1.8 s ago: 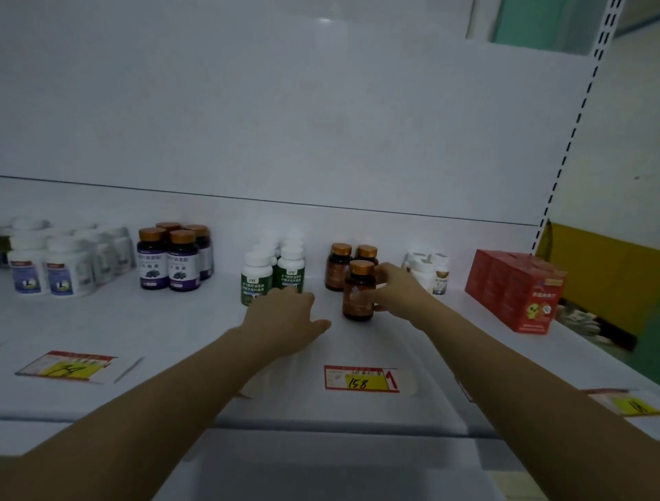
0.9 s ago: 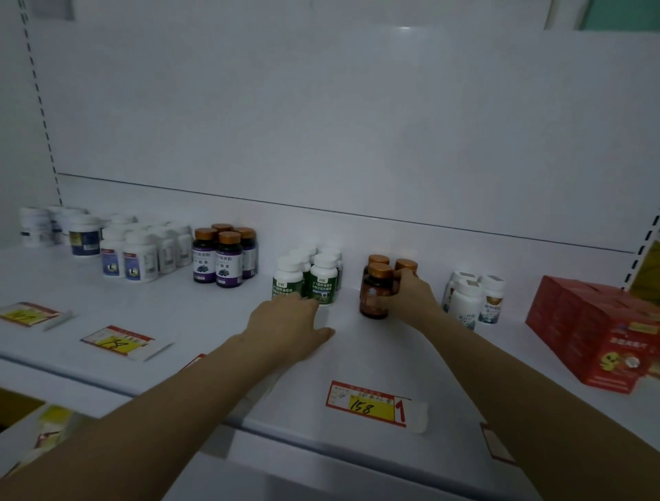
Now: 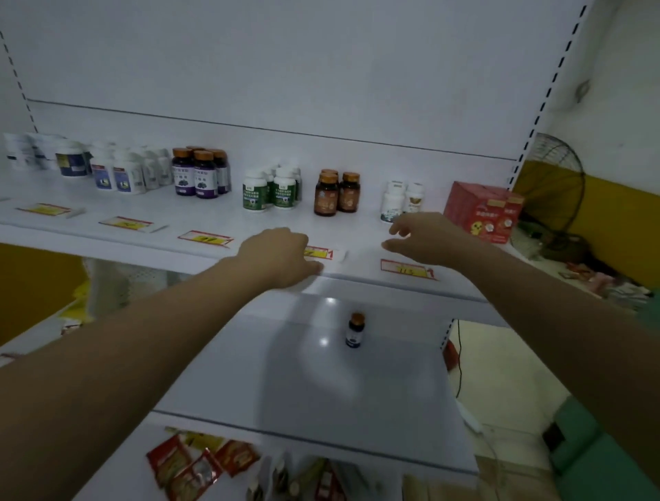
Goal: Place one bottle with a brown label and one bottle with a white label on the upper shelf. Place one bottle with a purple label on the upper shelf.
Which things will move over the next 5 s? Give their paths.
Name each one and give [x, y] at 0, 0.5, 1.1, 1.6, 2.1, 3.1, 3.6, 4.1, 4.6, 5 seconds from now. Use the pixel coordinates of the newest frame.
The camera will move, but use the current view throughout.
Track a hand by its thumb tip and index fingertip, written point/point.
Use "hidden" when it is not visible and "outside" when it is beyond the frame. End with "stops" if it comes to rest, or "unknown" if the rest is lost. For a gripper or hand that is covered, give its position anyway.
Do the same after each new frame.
purple-label bottle with orange cap: [355, 331] [355, 331] [355, 331] [351, 334] [332, 373] [78, 309] outside [129, 168] [169, 179] [171, 178]
left hand: [324, 260]/[302, 246] [329, 402]/[323, 371] [309, 391]/[301, 377] [295, 376]/[289, 365] [287, 387]/[280, 373] outside outside [71, 179]/[74, 162] [92, 172]/[93, 163] [82, 176]/[84, 165]
right hand: [380, 240]/[389, 227] [377, 393]/[381, 383] [358, 375]/[368, 352] [351, 322]/[358, 315] [327, 366]/[342, 357] [43, 234]/[84, 245] outside [118, 143]/[126, 140] [154, 160]/[175, 157] [155, 161]/[179, 156]

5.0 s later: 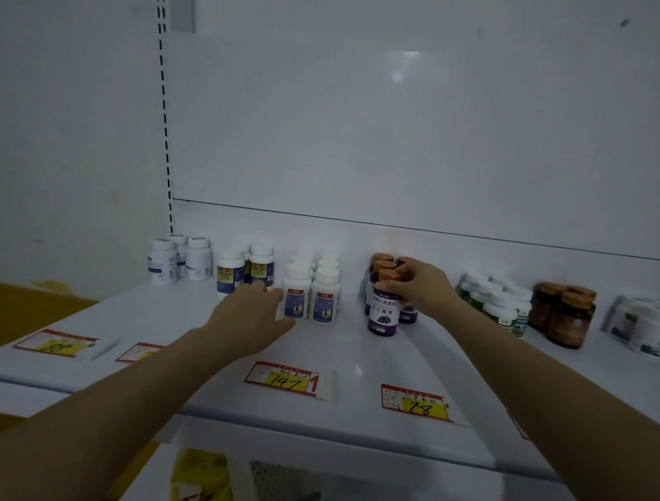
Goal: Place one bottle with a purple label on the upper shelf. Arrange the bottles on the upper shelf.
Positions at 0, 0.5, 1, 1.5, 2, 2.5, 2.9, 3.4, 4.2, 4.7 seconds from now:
left hand: [299, 312]/[284, 291] [275, 319]/[258, 299] [197, 299]/[177, 284] [100, 286]/[92, 269] [162, 285]/[169, 251] [165, 284]/[171, 255] [196, 283]/[200, 252] [228, 291]/[230, 280] [223, 297]/[214, 292] [283, 317]/[284, 298]
right hand: [376, 285]/[392, 274] [375, 270]/[398, 254] [238, 255]/[248, 238] [166, 261]/[185, 249] [194, 269]/[208, 268] [185, 265]/[199, 265] [242, 255]/[253, 251] [258, 285]/[264, 289] [243, 299]/[248, 300] [321, 319]/[339, 314]

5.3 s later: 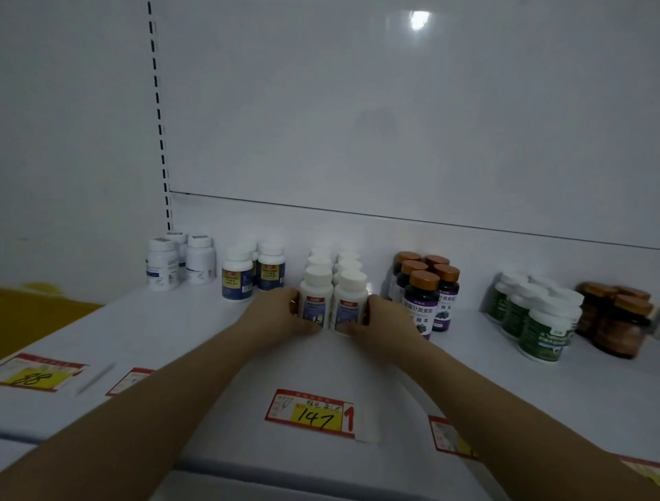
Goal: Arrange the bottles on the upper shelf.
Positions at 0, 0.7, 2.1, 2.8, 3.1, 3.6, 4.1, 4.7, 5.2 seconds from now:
left hand: [321, 329]/[313, 308] [348, 318]/[328, 268] [500, 348]/[476, 324] [560, 363]/[527, 329] [559, 362]/[528, 332] outside/[618, 358] [630, 361]/[615, 338] [631, 360]/[618, 344] outside/[659, 371]
right hand: [336, 323]/[352, 307] [381, 356]/[394, 341] [593, 382]/[595, 382] [579, 349]/[569, 319] [584, 349]/[567, 325] outside outside/[631, 340] [649, 368]/[622, 338] outside

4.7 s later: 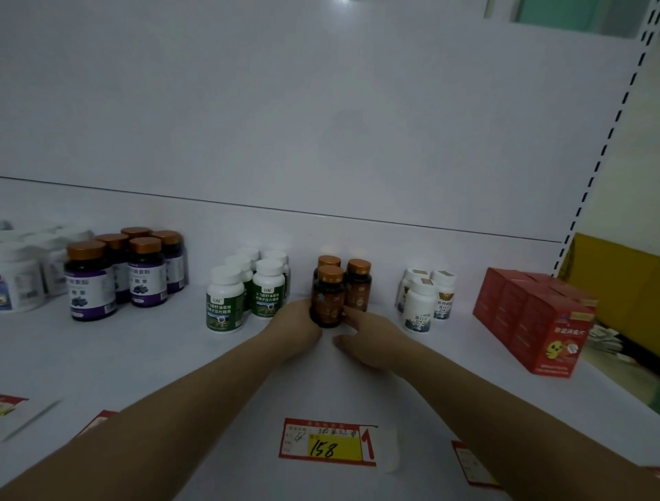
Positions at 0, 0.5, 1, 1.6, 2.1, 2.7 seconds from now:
left hand: [316, 328]/[324, 314] [332, 343]/[321, 336] [410, 326]/[402, 310] [413, 339]/[424, 313] [465, 351]/[439, 328] [555, 374]/[532, 340]
right hand: [331, 335]/[335, 308] [378, 353]/[373, 331] [454, 335]/[442, 308] [442, 339]/[425, 313] [535, 376]/[510, 370] [577, 334]/[580, 326]

